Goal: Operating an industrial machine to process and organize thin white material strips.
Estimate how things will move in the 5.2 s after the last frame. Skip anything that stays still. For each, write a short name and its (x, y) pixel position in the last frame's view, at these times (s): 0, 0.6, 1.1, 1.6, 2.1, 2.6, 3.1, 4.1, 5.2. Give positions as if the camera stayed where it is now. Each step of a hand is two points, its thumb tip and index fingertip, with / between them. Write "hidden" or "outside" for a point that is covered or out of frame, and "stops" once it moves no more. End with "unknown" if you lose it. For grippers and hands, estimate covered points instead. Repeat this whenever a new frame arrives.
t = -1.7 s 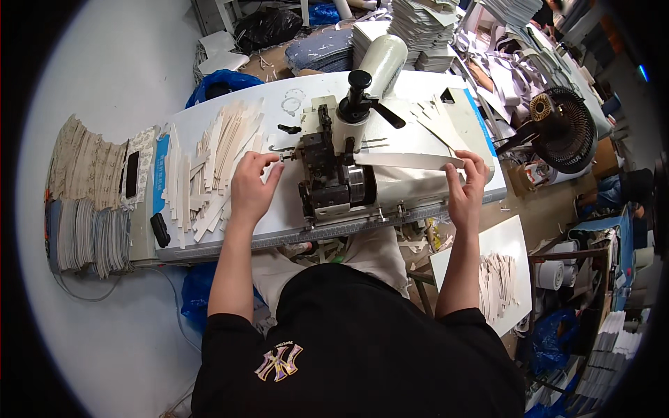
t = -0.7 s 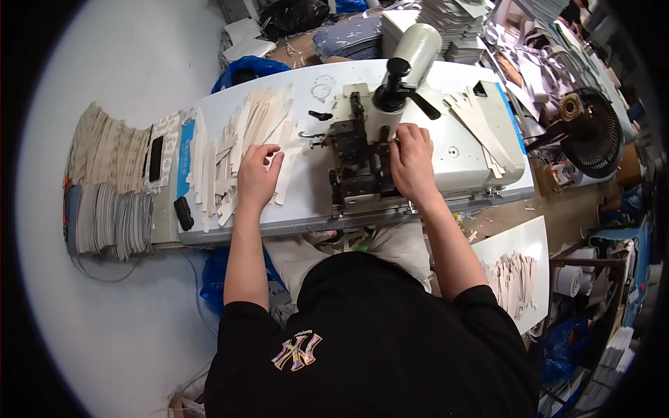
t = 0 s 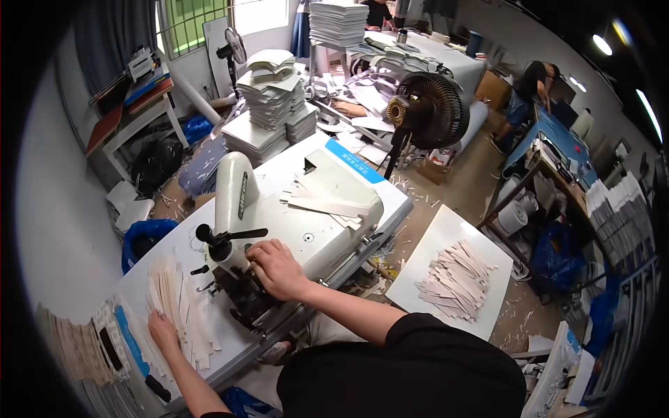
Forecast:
thin white strip: hidden (220, 305) (251, 308) (241, 307) (231, 303) (258, 282) (327, 204) (320, 204) (320, 204)
left hand: (163, 314)/(156, 309) (226, 313)/(210, 287) (262, 308)/(235, 275) (254, 310)/(237, 293) (244, 303)/(232, 292) (253, 297)/(242, 286) (236, 300)/(227, 291) (161, 343)/(158, 343) (253, 297)/(240, 288)
right hand: (255, 264)/(252, 255) (265, 272)/(264, 266) (267, 290)/(270, 286) (270, 283)/(274, 281) (271, 274)/(270, 268) (284, 260)/(285, 252) (352, 208)/(351, 209) (286, 240)/(286, 227) (273, 271)/(273, 262)

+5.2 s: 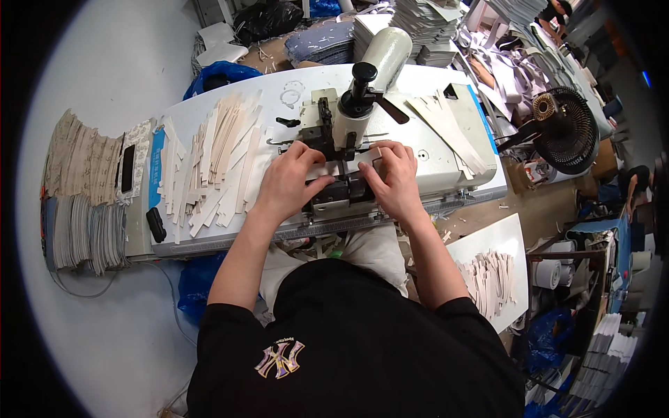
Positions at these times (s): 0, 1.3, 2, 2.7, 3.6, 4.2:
thin white strip: (322, 169) (450, 135) (450, 135) hidden hidden hidden
thin white strip: hidden (251, 157) (300, 173) (453, 136) stops
thin white strip: hidden hidden hidden hidden (281, 175) (356, 162)
left hand: (327, 179)/(319, 162) (254, 158)/(245, 153) (320, 181)/(315, 164) (292, 166)/(280, 153) (272, 184)/(267, 170) (327, 176)/(322, 162)
right hand: (366, 164)/(371, 156) (374, 158)/(379, 143) (364, 165)/(371, 153) (480, 158)/(481, 155) (377, 163)/(377, 153) (399, 154)/(403, 149)

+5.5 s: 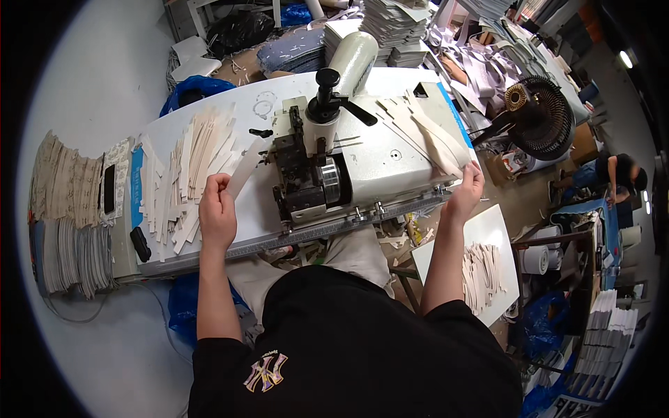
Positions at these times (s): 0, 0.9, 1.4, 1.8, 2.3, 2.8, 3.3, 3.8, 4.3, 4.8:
thin white strip: (238, 178) (265, 186) (287, 178) (351, 161) (401, 150) (424, 133) (424, 133) hidden hidden hidden
thin white strip: hidden hidden hidden hidden hidden hidden (216, 188) (263, 193) (297, 175) (417, 134)
left hand: (225, 187)/(227, 179) (271, 197)/(263, 178) (282, 192)/(277, 172) (282, 190)/(278, 174) (243, 188)/(240, 181) (229, 195)/(219, 186) (223, 192)/(218, 185) (286, 197)/(281, 178) (306, 185)/(299, 168) (269, 171)/(261, 163)
right hand: (468, 163)/(465, 160) (399, 161)/(408, 149) (336, 173)/(343, 161) (391, 159)/(395, 151) (439, 153)/(438, 149) (461, 157)/(475, 157) (372, 167)/(373, 158) (347, 176)/(346, 168) (342, 170)/(345, 161) (445, 151)/(446, 146)

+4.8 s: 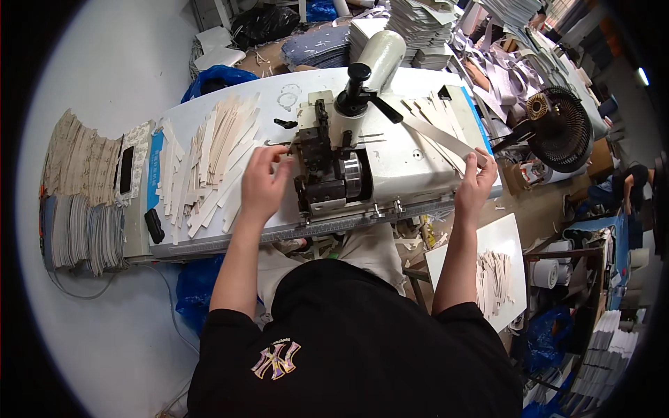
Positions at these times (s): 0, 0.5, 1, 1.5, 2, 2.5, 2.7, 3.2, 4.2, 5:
thin white strip: hidden (243, 187) (279, 185) (323, 168) (453, 137) (434, 139) (434, 139) (434, 139) hidden hidden
thin white strip: hidden hidden hidden hidden hidden (264, 202) (261, 208) (282, 181) (455, 134) (442, 138)
left hand: (291, 162)/(283, 154) (248, 184)/(244, 177) (296, 190)/(290, 173) (319, 179)/(314, 160) (280, 173)/(273, 160) (268, 205)/(262, 197) (264, 205)/(258, 195) (311, 185)/(303, 168) (255, 169)/(247, 161) (238, 156)/(231, 144)
right hand: (466, 155)/(467, 150) (434, 156)/(442, 146) (366, 171)/(368, 161) (362, 164)/(368, 155) (463, 151)/(467, 150) (453, 156)/(470, 146) (414, 159)/(424, 145) (361, 170)/(364, 158) (478, 159)/(486, 154) (375, 156)/(381, 142)

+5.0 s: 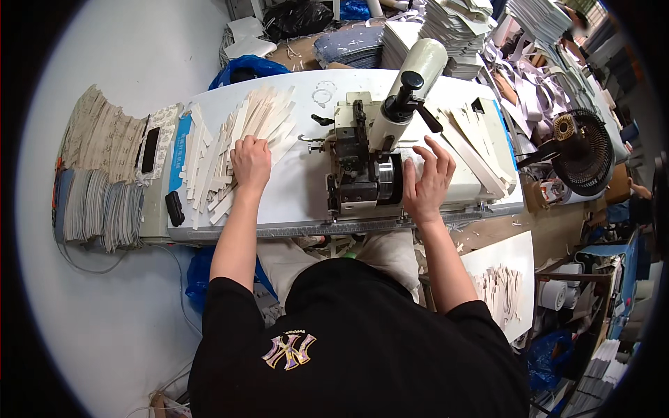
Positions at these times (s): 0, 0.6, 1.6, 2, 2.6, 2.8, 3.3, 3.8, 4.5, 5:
thin white strip: hidden (318, 173) (472, 158) (472, 158) (472, 158) (472, 158) hidden hidden hidden hidden
thin white strip: hidden hidden hidden (262, 170) (298, 177) (315, 175) (390, 167) (471, 153) (472, 159) (472, 159)
thin white strip: hidden hidden hidden hidden hidden hidden hidden hidden (261, 168) (326, 174)
left hand: (268, 147)/(262, 135) (353, 181)/(351, 159) (273, 166)/(268, 155) (273, 173)/(264, 162) (311, 175)/(308, 162) (346, 177)/(342, 160) (354, 179)/(351, 161) (327, 171)/(326, 159) (269, 177)/(260, 169) (319, 187)/(314, 162)
right hand: (408, 162)/(414, 148) (401, 168)/(404, 159) (502, 171)/(515, 167) (419, 166)/(428, 153) (410, 168)/(414, 158) (400, 170)/(405, 160) (432, 163)/(435, 157) (500, 172)/(511, 170) (411, 170)/(415, 160) (409, 170)/(412, 162)

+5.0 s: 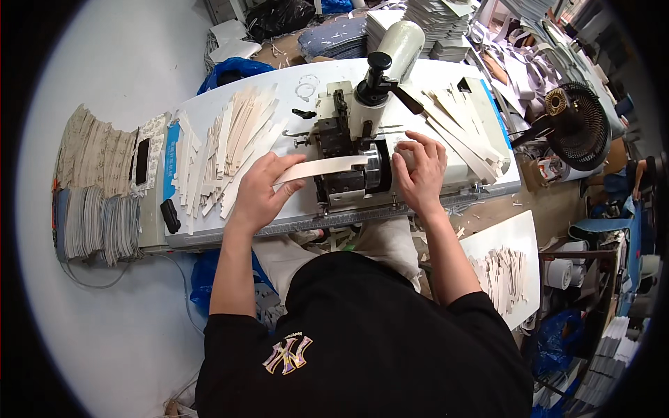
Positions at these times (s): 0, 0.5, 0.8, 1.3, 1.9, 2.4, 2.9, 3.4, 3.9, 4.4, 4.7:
thin white strip: (311, 167) (304, 167) (331, 160) (439, 136) (458, 140) (458, 140) (458, 140) hidden hidden hidden hidden
thin white strip: hidden hidden hidden hidden (258, 159) (259, 143) (303, 164) (403, 146) (459, 135) (463, 140) (463, 140)
thin white strip: hidden hidden hidden hidden hidden hidden hidden hidden hidden (246, 172) (282, 166)
left hand: (305, 181)/(298, 156) (311, 178)/(305, 155) (330, 171)/(327, 150) (317, 158)/(312, 145) (271, 156)/(263, 148) (259, 144)/(258, 138) (329, 172)/(322, 154) (340, 167)/(335, 152) (263, 172)/(255, 162) (256, 173)/(251, 166) (291, 168)/(286, 160)
right hand: (397, 156)/(400, 147) (384, 159)/(389, 151) (377, 156)/(385, 149) (483, 148)/(482, 145) (451, 144)/(464, 132) (394, 147)/(396, 139) (380, 157)/(385, 149) (435, 146)/(437, 141) (487, 157)/(494, 153) (417, 147)/(430, 129) (412, 148)/(423, 130)

